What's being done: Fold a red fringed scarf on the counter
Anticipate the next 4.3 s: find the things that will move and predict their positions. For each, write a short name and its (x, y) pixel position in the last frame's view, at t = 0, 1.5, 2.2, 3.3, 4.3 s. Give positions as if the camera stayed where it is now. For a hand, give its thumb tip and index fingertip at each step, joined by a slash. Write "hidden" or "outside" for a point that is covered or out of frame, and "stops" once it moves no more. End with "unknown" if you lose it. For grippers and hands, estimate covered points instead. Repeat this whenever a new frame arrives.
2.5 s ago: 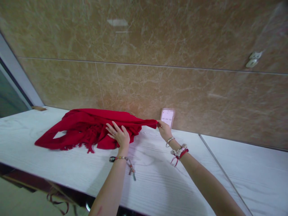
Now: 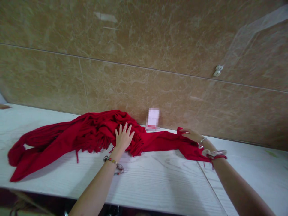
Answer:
bunched red fringed scarves: (88, 133) (95, 132) (98, 124) (96, 124) (93, 124)
left hand: (133, 132)/(132, 125) (89, 135)/(76, 125) (90, 124)/(84, 116) (79, 128)/(76, 122) (102, 128)/(98, 119)

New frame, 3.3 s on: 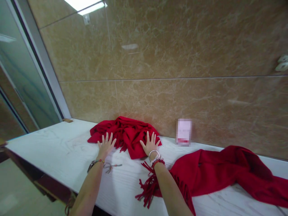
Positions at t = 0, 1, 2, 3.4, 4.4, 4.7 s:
red fringed scarf: (216, 170) hidden (190, 158) (191, 161) (194, 163) (199, 170)
bunched red fringed scarves: (127, 136) (128, 138) (134, 137) stops
left hand: (114, 139)/(111, 133) (133, 140)/(130, 131) (160, 153)/(167, 148) (166, 163)/(171, 153) (182, 167)/(185, 160) (179, 160)/(180, 151)

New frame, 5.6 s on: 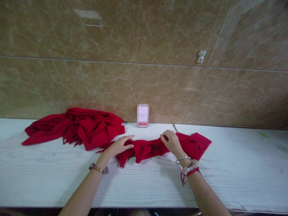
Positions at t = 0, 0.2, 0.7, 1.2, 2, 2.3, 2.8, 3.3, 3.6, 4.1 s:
red fringed scarf: (151, 148) (151, 148) (148, 146) (147, 147) (149, 144) (149, 145) (145, 146) (146, 138) stops
left hand: (131, 144)/(134, 136) (132, 142)/(135, 137) (105, 125)/(102, 121) (137, 152)/(139, 135) (130, 142)/(135, 131) (126, 135)/(130, 131) (129, 140)/(134, 131) (132, 142)/(133, 131) (134, 139)/(137, 134) (138, 139)/(139, 139)
right hand: (162, 135)/(162, 139) (160, 138)/(160, 141) (163, 134)/(163, 138) (153, 153)/(151, 147) (165, 131)/(164, 133) (160, 136)/(160, 139) (152, 153)/(152, 155) (151, 147)/(146, 143) (149, 145)/(146, 144) (149, 141)/(147, 142)

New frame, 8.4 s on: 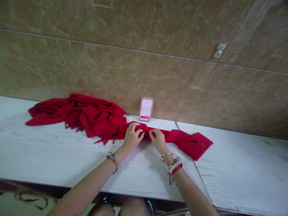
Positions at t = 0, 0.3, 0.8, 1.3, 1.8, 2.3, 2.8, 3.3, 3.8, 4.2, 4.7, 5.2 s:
red fringed scarf: (147, 131) (147, 132) (147, 133) (151, 131) (151, 127) (149, 142) (149, 142) (151, 132) (151, 135) (149, 137) (147, 136) (147, 132)
left hand: (142, 132)/(143, 132) (142, 130)/(141, 131) (141, 130)/(142, 132) (132, 126)/(132, 129) (116, 119)/(116, 121) (124, 129)/(121, 134) (134, 135)/(130, 137) (121, 122)/(119, 124) (124, 122)/(122, 125) (123, 140)/(127, 130) (123, 128)/(123, 123) (125, 122)/(124, 119)
right hand: (150, 133)/(148, 135) (149, 132)/(148, 134) (151, 130)/(150, 132) (171, 124)/(170, 127) (189, 123)/(188, 126) (173, 129)/(179, 137) (166, 133)/(166, 135) (182, 124)/(180, 126) (179, 124)/(179, 126) (169, 132)/(166, 131) (157, 149)/(154, 140) (169, 128)/(167, 128)

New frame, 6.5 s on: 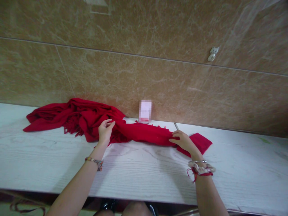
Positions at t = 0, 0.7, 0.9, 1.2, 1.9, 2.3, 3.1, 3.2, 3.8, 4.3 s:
red fringed scarf: (148, 133) (147, 133) (149, 135) (150, 137) (150, 134) (149, 134) (148, 134) (148, 133) (147, 127) (151, 141)
left hand: (115, 122)/(112, 120) (113, 123)/(108, 118) (125, 127)/(124, 121) (135, 142)/(141, 134) (132, 131)/(134, 127) (123, 125)/(124, 121) (122, 125)/(123, 121) (122, 124)/(122, 121) (121, 110)/(123, 106) (138, 151)/(144, 141)
right hand: (168, 138)/(170, 140) (170, 133)/(170, 128) (173, 128)/(175, 127) (176, 127)/(180, 127) (171, 132)/(171, 131) (165, 142)/(167, 143) (161, 144)/(163, 146) (163, 137)/(164, 139) (166, 110)/(166, 113) (156, 135)/(159, 139)

